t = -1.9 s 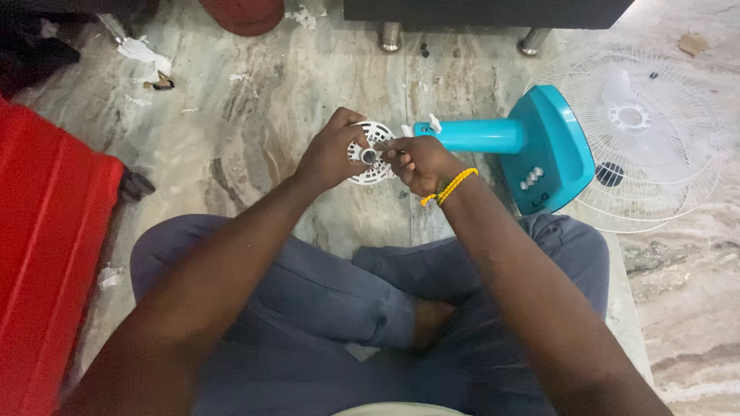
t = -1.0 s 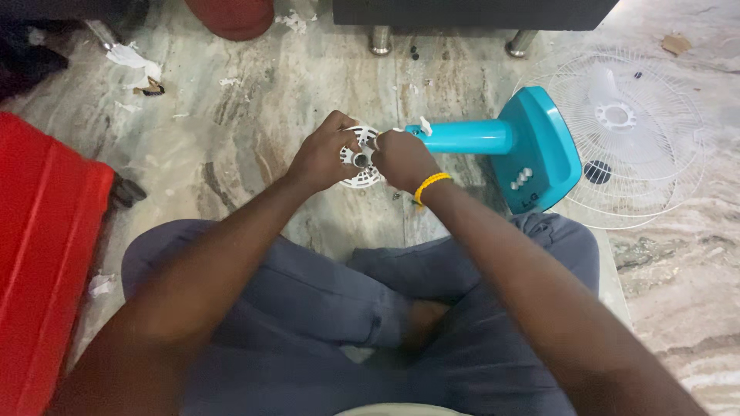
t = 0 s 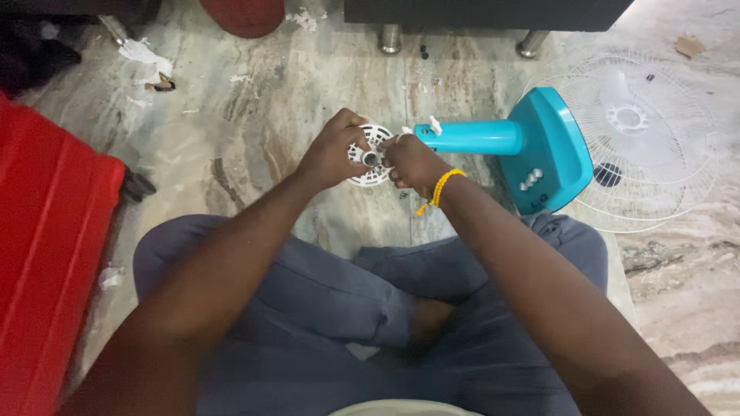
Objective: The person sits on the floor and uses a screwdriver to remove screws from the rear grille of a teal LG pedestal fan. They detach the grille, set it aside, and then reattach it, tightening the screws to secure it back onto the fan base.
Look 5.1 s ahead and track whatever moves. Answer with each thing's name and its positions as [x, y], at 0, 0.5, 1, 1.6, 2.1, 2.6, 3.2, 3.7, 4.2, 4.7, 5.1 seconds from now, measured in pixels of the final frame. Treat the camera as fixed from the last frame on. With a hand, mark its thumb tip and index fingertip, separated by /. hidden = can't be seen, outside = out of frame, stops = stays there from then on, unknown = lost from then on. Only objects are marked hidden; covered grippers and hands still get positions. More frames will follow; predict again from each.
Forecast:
small metal screwdriver: [384, 151] [376, 138] [384, 148] [386, 149] [387, 149] [386, 141] [375, 150] [391, 143] [387, 138] [374, 149] [395, 143]
right hand: [382, 155]/[374, 150] [389, 149]/[384, 143] [386, 158]/[389, 156] [394, 169]/[382, 159] [382, 159]/[376, 156] [385, 146]/[381, 143] [389, 159]/[389, 153] [392, 155]/[382, 148] [386, 148]/[391, 146] [391, 161]/[392, 159] [392, 154]/[390, 158]

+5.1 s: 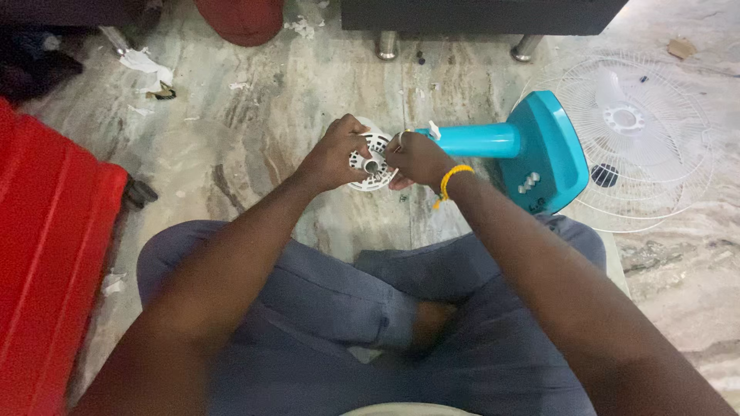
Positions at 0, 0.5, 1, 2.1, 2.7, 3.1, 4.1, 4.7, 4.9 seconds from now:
right hand: [389, 158]/[387, 163] [385, 159]/[382, 162] [389, 152]/[390, 149] [391, 162]/[402, 166] [391, 163]/[400, 166] [387, 166]/[392, 173] [393, 154]/[380, 151] stops

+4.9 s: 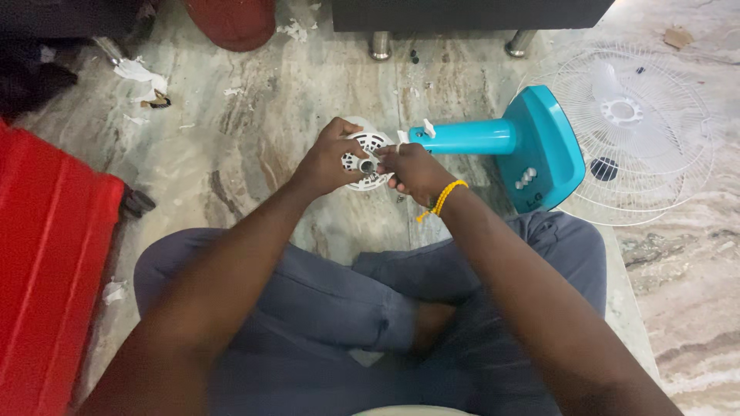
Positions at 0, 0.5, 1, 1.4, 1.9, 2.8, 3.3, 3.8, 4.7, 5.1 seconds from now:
right hand: [384, 162]/[373, 156] [380, 160]/[386, 160] [383, 163]/[391, 167] [385, 159]/[376, 163] [386, 168]/[391, 169] [383, 161]/[391, 179] [382, 164]/[380, 165] [382, 162]/[386, 174] [382, 165]/[378, 165] [382, 165]/[380, 164]

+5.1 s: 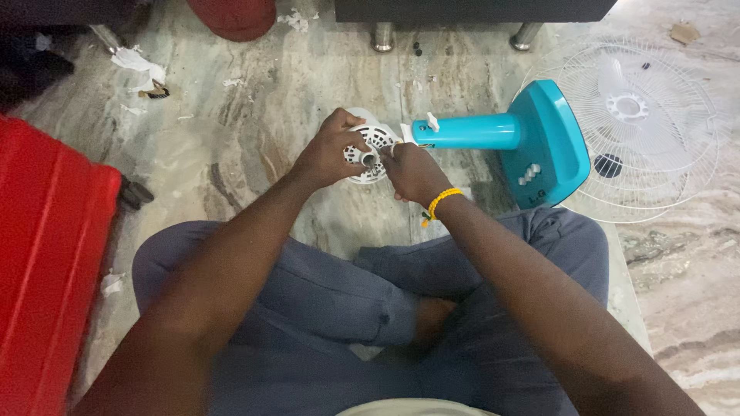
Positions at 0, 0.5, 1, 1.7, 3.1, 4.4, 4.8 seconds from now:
small metal screwdriver: [387, 153] [386, 152] [384, 153] [387, 153] [382, 147] [382, 146] [370, 146]
right hand: [384, 159]/[382, 157] [383, 159]/[380, 161] [385, 160]/[387, 171] [380, 154]/[386, 174] [378, 148]/[374, 163] [380, 157]/[372, 149] [377, 160]/[383, 154]

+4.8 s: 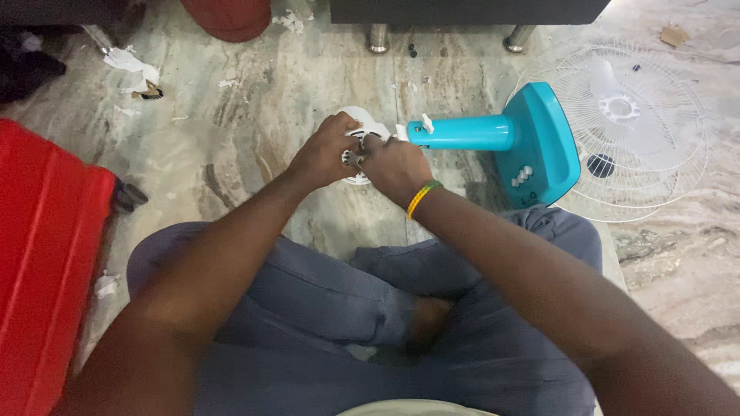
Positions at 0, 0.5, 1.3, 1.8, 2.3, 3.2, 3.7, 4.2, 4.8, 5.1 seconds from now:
small metal screwdriver: [365, 147] [380, 146] [365, 146] [379, 142] [367, 141] [382, 149] [388, 143] [382, 145] [389, 149] [392, 152]
left hand: [358, 172]/[361, 151] [359, 172]/[358, 154] [357, 171]/[357, 153] [359, 172]/[357, 157] [361, 171]/[360, 153] [363, 173]/[373, 124] [373, 181]/[373, 128] stops
right hand: [373, 160]/[379, 154] [379, 161]/[372, 153] [380, 158]/[380, 154] [376, 148]/[373, 154] [380, 154]/[382, 153] [380, 161]/[376, 161] [383, 155]/[384, 167] [382, 152]/[390, 152] [387, 164]/[382, 154] [393, 165]/[385, 159]

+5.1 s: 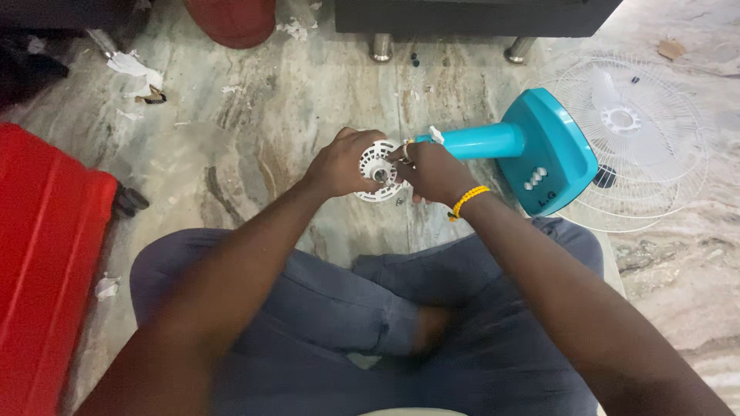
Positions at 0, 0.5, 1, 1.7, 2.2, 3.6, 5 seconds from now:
small metal screwdriver: [399, 156] [399, 153] [397, 158] [398, 163] [396, 162] [383, 155] [401, 160]

